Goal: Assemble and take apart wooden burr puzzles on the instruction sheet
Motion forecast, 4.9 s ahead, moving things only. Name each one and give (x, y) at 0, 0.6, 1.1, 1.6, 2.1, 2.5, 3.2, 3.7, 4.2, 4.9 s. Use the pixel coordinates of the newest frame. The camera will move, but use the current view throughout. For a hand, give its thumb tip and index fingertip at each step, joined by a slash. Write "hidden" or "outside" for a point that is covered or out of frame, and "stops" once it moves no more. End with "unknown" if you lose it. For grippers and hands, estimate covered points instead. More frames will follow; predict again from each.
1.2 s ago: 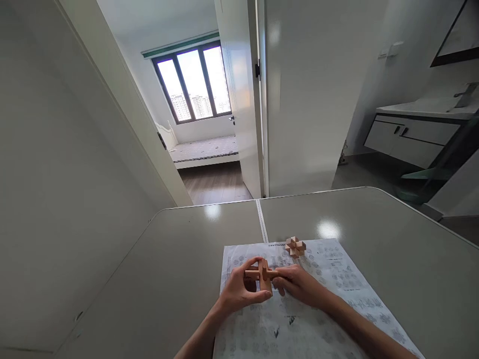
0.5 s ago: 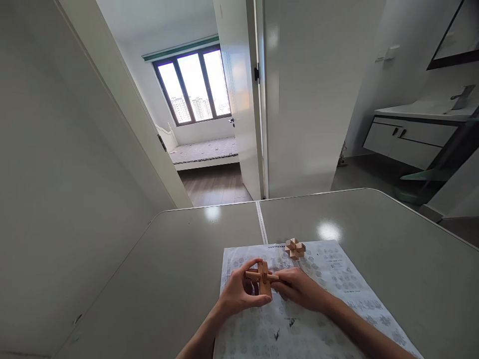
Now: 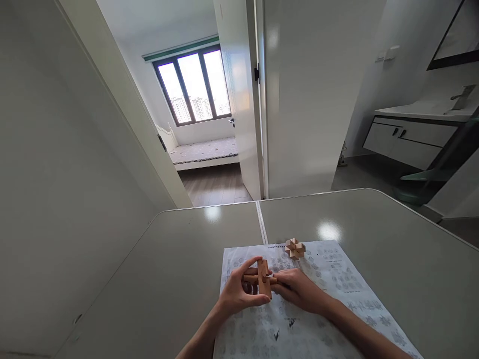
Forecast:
flat wooden piece with side notch: (264, 279) (264, 280) (263, 279) (254, 268) (238, 253) (239, 254) (244, 258) stops
left hand: (271, 304)/(264, 259) (272, 308)/(261, 258) (273, 303)/(262, 259) (255, 283)/(253, 251) (248, 259)/(232, 240) (250, 261)/(235, 244) (254, 268)/(241, 247) (254, 268)/(241, 248) (253, 267)/(239, 250) (251, 264)/(241, 248)

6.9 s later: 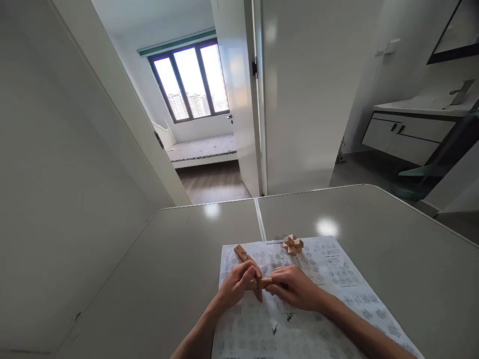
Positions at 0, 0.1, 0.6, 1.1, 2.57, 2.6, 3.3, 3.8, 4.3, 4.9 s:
flat wooden piece with closed slot: (259, 285) (259, 285) (260, 285) (260, 287) (256, 282) (256, 282) (259, 272) (259, 274) (260, 274) (266, 258)
flat wooden piece with T-shaped cutout: (265, 282) (265, 282) (266, 281) (267, 282) (263, 279) (263, 279) (261, 270) (262, 272) (263, 273) (267, 259)
left hand: (254, 267)/(260, 281) (254, 266)/(260, 281) (253, 275)/(266, 279) (257, 278)/(268, 281) (254, 262)/(265, 272) (253, 262)/(265, 272) (242, 259)/(264, 266) (243, 260)/(266, 266) (245, 263)/(267, 267) (258, 273)/(266, 271)
right hand: (267, 287)/(273, 298) (266, 287)/(273, 298) (266, 286)/(267, 299) (266, 287)/(266, 301) (266, 284)/(276, 296) (266, 284)/(277, 296) (269, 276)/(278, 289) (270, 277)/(281, 292) (269, 277)/(280, 292) (276, 264)/(275, 277)

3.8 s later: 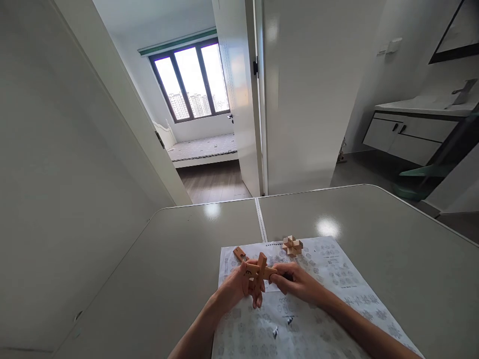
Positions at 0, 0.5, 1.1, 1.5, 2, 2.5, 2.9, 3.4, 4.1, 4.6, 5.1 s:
flat wooden piece with closed slot: (260, 274) (260, 274) (266, 258) (267, 260) (267, 262) (267, 265) (268, 270) (266, 278) (261, 292) stops
flat wooden piece with T-shaped cutout: (262, 272) (263, 273) (267, 259) (268, 261) (268, 263) (269, 266) (267, 268) (266, 273) (262, 287) stops
left hand: (244, 261)/(266, 266) (245, 263)/(267, 267) (258, 273)/(266, 271) (259, 274)/(265, 270) (260, 279)/(267, 275) (262, 282)/(271, 276) (261, 283)/(272, 275) (249, 272)/(270, 267) (253, 266)/(267, 275) (258, 273)/(267, 286) (256, 270)/(262, 282)
right hand: (270, 277)/(282, 292) (270, 278)/(281, 292) (276, 265)/(275, 277) (275, 268)/(275, 280) (275, 267)/(275, 278) (276, 269)/(279, 279) (276, 271)/(278, 283) (275, 275)/(279, 288) (273, 289)/(275, 299) (273, 292)/(274, 304) (272, 293)/(278, 305)

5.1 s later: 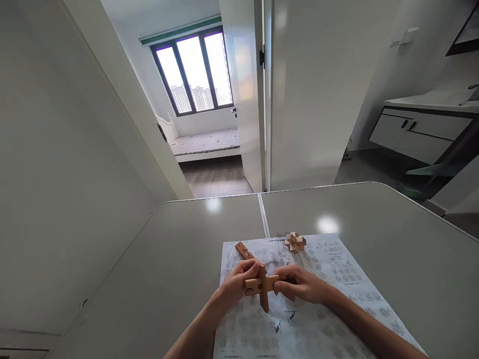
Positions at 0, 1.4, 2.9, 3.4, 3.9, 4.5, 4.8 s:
flat wooden piece with closed slot: (263, 288) (264, 277) (251, 266) stops
flat wooden piece with T-shaped cutout: (263, 284) (266, 273) (266, 266) stops
left hand: (257, 264)/(263, 276) (249, 261)/(268, 260) (249, 255)/(255, 249) stops
right hand: (274, 287)/(279, 299) (276, 272)/(283, 287) (276, 267)/(279, 281) stops

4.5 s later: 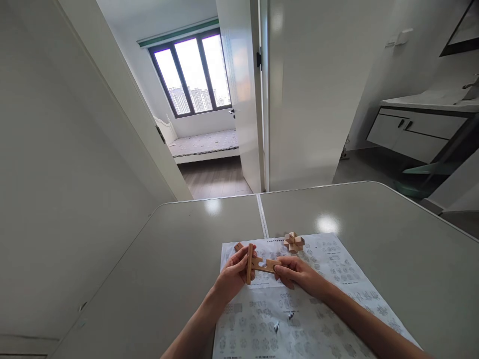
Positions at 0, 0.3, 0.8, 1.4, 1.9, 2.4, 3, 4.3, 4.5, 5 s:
flat wooden piece with closed slot: (249, 264) (249, 264) (247, 262) (245, 259) (235, 249) (225, 244) (228, 247) stops
flat wooden piece with T-shaped cutout: (264, 266) (264, 266) (264, 265) (263, 263) (264, 256) (268, 248) (265, 247) (247, 251) (248, 248) (244, 253)
left hand: (248, 256)/(254, 248) (248, 256)/(253, 248) (249, 256)/(253, 247) (245, 253)/(249, 244) (236, 244)/(237, 236) (231, 247)/(229, 234) (231, 249)/(229, 235) (226, 244)/(210, 231) stops
right hand: (274, 267)/(278, 281) (274, 268)/(278, 281) (274, 267)/(278, 280) (274, 266)/(278, 281) (273, 260)/(278, 274) (274, 255)/(280, 269) (274, 256)/(279, 270) (250, 268)/(259, 268) (251, 266)/(264, 270) (244, 272)/(264, 275)

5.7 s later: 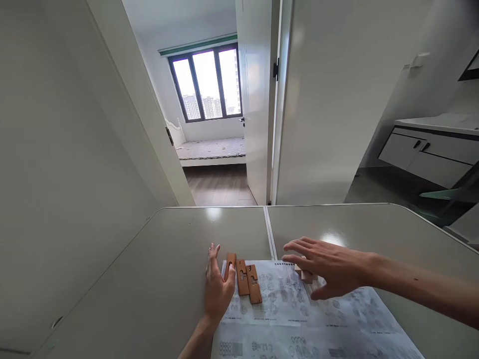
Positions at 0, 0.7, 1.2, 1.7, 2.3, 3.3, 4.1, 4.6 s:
light wooden six-piece burr puzzle: (306, 273) (306, 272) (303, 276) (289, 282) (270, 291) (270, 291) (274, 298) (277, 294)
left hand: (229, 264)/(219, 246) (229, 264)/(219, 247) (228, 264)/(223, 249) (244, 279)/(251, 266) (270, 317)/(263, 272) (274, 307)/(263, 270) (280, 317)/(270, 285) (279, 317)/(271, 272)
right hand: (315, 299)/(282, 264) (309, 274)/(295, 271) (304, 278)/(297, 278) unknown

